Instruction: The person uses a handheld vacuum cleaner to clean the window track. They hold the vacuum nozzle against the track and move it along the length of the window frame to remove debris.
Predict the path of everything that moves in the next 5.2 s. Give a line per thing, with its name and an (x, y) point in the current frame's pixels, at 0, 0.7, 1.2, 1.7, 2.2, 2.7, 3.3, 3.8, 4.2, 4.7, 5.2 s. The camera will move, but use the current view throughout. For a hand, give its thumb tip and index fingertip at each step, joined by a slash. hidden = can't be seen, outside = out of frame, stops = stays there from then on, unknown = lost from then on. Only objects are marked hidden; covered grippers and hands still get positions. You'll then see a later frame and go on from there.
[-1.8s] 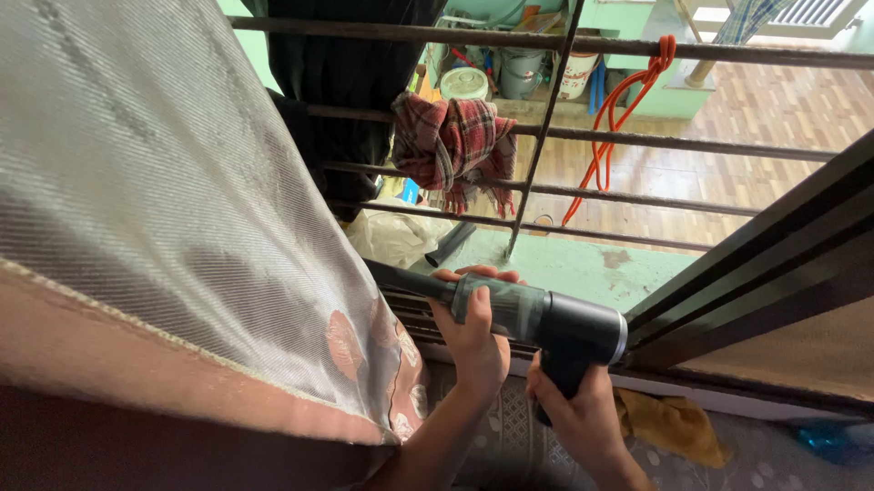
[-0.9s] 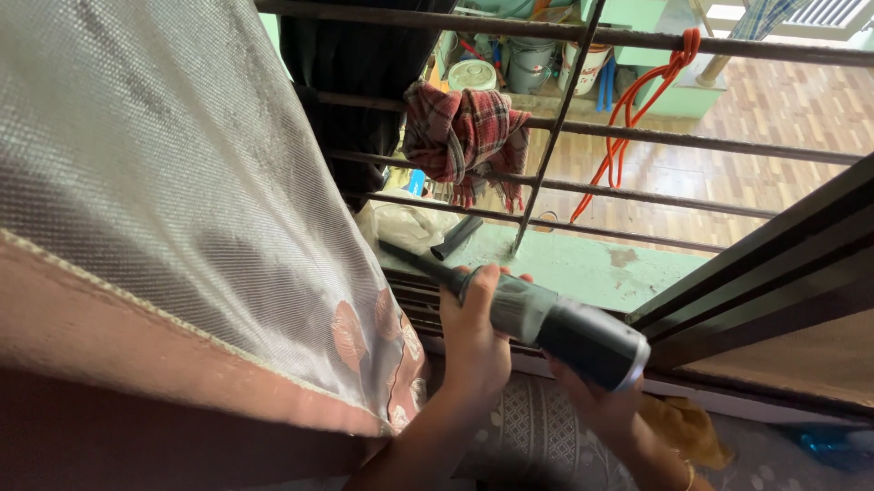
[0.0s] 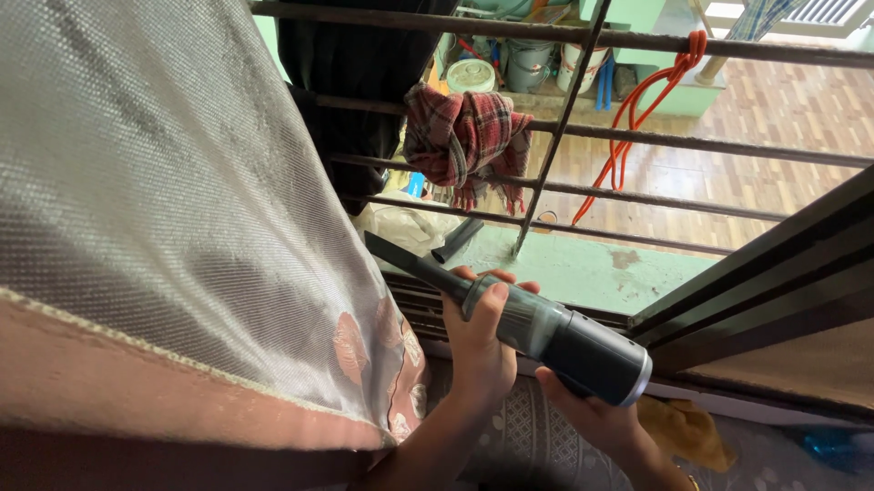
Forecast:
black handheld vacuum cleaner: (553, 337) (556, 331) (545, 314) (528, 321) (524, 320) (511, 329) (538, 370) (537, 382) (590, 377) (554, 359) (552, 336)
left hand: (497, 292)/(474, 273) (503, 287)/(478, 267) (490, 264)/(479, 260) (494, 255)/(477, 270) (492, 261)/(471, 269) (487, 261)/(471, 274) (505, 303)/(504, 281) (510, 304)/(503, 293) (481, 278)/(485, 280) (498, 288)/(494, 282) (500, 279)/(477, 252)
right hand: (541, 374)/(548, 353) (537, 366)/(545, 350) (549, 349)/(552, 324) (562, 333)/(568, 308) (536, 348)/(544, 309) (557, 334)/(541, 314) (553, 347)/(564, 341) (542, 353)/(556, 348) (568, 381)/(584, 346) (548, 392)/(560, 351) (534, 369)/(537, 356)

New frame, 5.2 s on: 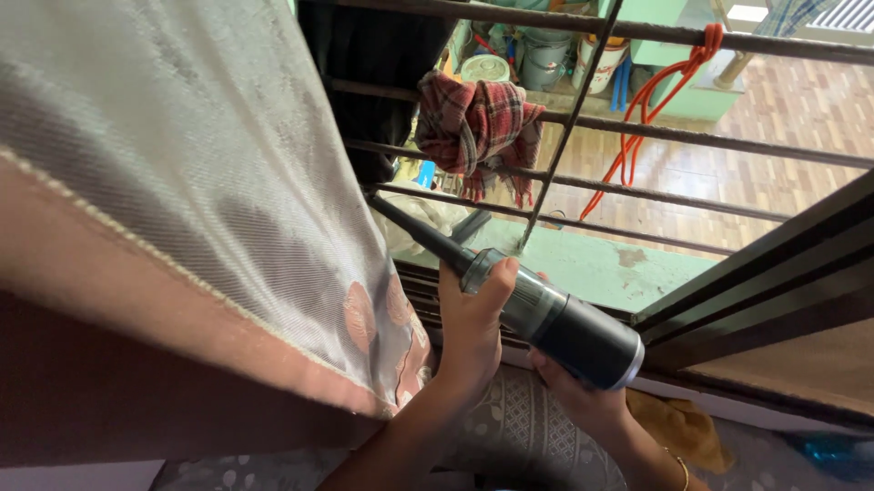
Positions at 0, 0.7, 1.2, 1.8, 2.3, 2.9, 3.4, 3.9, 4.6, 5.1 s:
black handheld vacuum cleaner: (557, 323) (546, 301) (555, 288) (566, 308) (561, 301) (580, 320) (529, 274) (407, 206) (455, 226) (450, 248)
silver and pink curtain: (198, 229) (198, 229) (198, 229) (198, 229) (198, 229) (198, 229) (12, 350) outside (15, 294) (15, 294)
left hand: (509, 262)/(486, 235) (502, 259)/(457, 236) (505, 245)/(487, 234) (523, 267)/(505, 252) (535, 265)/(518, 240) (555, 278)/(551, 269) (241, 290)/(172, 278) (261, 238)/(238, 268) (350, 270)/(349, 239) (422, 267)/(399, 218)
right hand: (537, 356)/(541, 343) (516, 334)/(520, 324) (580, 323)/(602, 273) (553, 342)/(622, 305) (565, 325)/(611, 289) (584, 364)/(554, 346) (551, 304)/(538, 303) (426, 229)/(427, 235) (489, 251)/(463, 263) (465, 295)/(451, 285)

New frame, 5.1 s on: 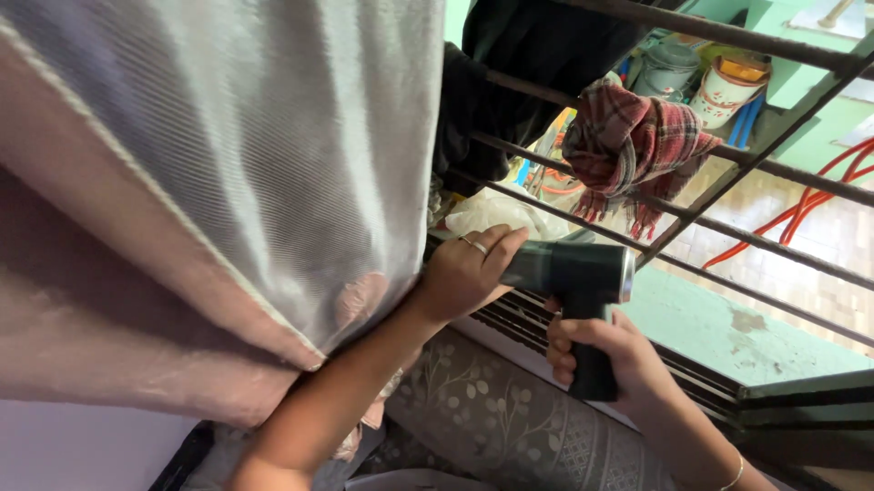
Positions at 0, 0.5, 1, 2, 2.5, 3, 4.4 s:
black handheld vacuum cleaner: (565, 273) (575, 286) (583, 291) (654, 268) (652, 263) (639, 300) (620, 355)
left hand: (524, 282)/(526, 229) (511, 302)/(531, 242) (530, 307)/(543, 253) (491, 273)/(492, 225) (485, 292)/(484, 251) (526, 329)/(515, 315) (558, 381)/(565, 322)
right hand: (570, 326)/(552, 310) (577, 344)/(565, 323) (576, 349)/(565, 325) (694, 319)/(649, 308) (716, 341)/(656, 313) (691, 371)/(641, 339) (639, 410)/(609, 396)

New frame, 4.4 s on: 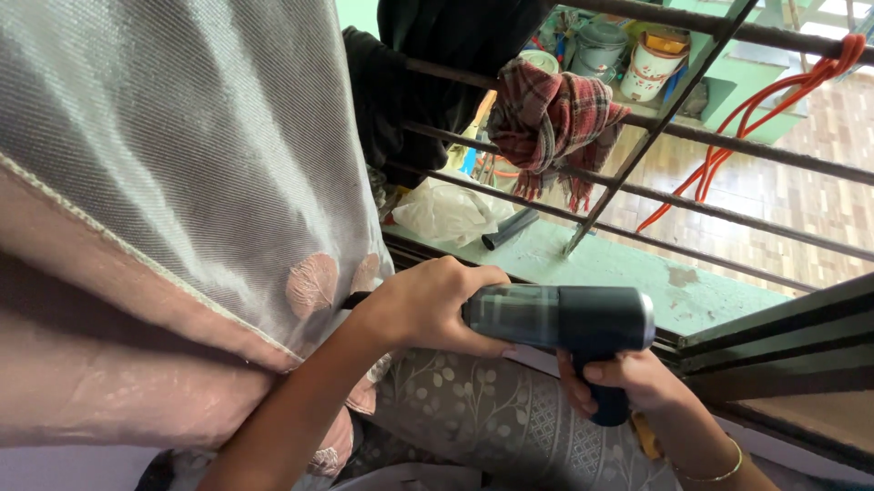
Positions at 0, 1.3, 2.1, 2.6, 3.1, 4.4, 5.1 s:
black handheld vacuum cleaner: (564, 319) (591, 310) (526, 389) (539, 413) (543, 393) (568, 393) (554, 344)
left hand: (503, 354)/(507, 296) (520, 381)/(531, 249) (534, 366)/(562, 364) (561, 437)/(558, 416) (580, 411)/(558, 382) (607, 407)/(589, 377) (542, 286)/(550, 267)
right hand: (589, 369)/(563, 360) (625, 342)/(620, 275) (618, 300)/(573, 270) (629, 322)/(597, 312) (593, 312)/(573, 295) (586, 287)/(577, 296) (594, 413)/(553, 334)

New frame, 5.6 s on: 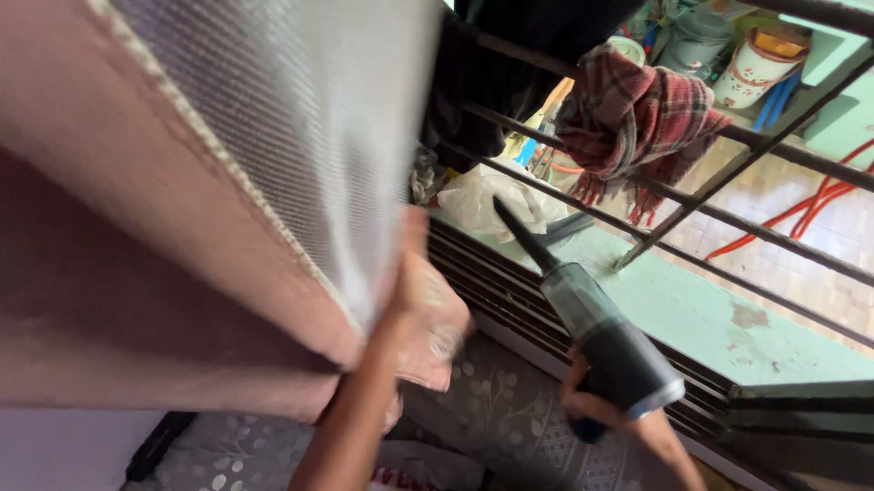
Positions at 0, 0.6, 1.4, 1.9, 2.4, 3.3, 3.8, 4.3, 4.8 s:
black handheld vacuum cleaner: (604, 341) (514, 262) (461, 209) (442, 191) (428, 185) (462, 198) (479, 206) (491, 212) (507, 219)
silver and pink curtain: (225, 198) (114, 235) (97, 226) (97, 221) (96, 220) (110, 213) (113, 219) (120, 218) (131, 215)
left hand: (415, 215)/(420, 199) (335, 145)/(257, 91) (322, 139)/(255, 90) (324, 140)/(257, 92) (323, 138)/(258, 89) (325, 139)/(260, 87) (326, 139)/(260, 88) (325, 139)/(263, 89) (330, 140)/(268, 91)
right hand: (566, 404)/(575, 354) (513, 304)/(510, 298) (477, 247)/(477, 236) (458, 224)/(466, 218) (442, 215)/(453, 210) (479, 230)/(494, 226) (492, 240)/(506, 228) (504, 246)/(523, 239) (518, 254)/(534, 247)

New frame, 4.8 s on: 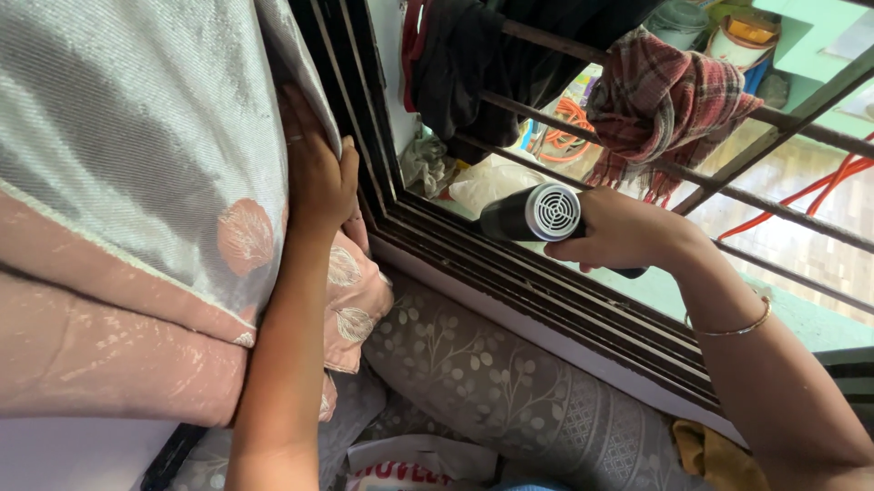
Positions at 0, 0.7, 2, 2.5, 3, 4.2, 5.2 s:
black handheld vacuum cleaner: (533, 215) (558, 228) (635, 275) (662, 292) (700, 308) (763, 346) (808, 368)
silver and pink curtain: (153, 218) (184, 209) (413, 215) stops
left hand: (350, 139)/(290, 91) (350, 137)/(289, 86) (487, 306)/(523, 241) (487, 302)/(522, 243) (548, 336)/(582, 271) (542, 332)/(573, 271) (542, 334)/(574, 271)
right hand: (545, 251)/(560, 244) (571, 267)/(588, 257) (652, 324)/(654, 300) (682, 342)/(682, 310) (720, 362)/(716, 326) (782, 409)/(789, 382) (820, 429)/(832, 406)

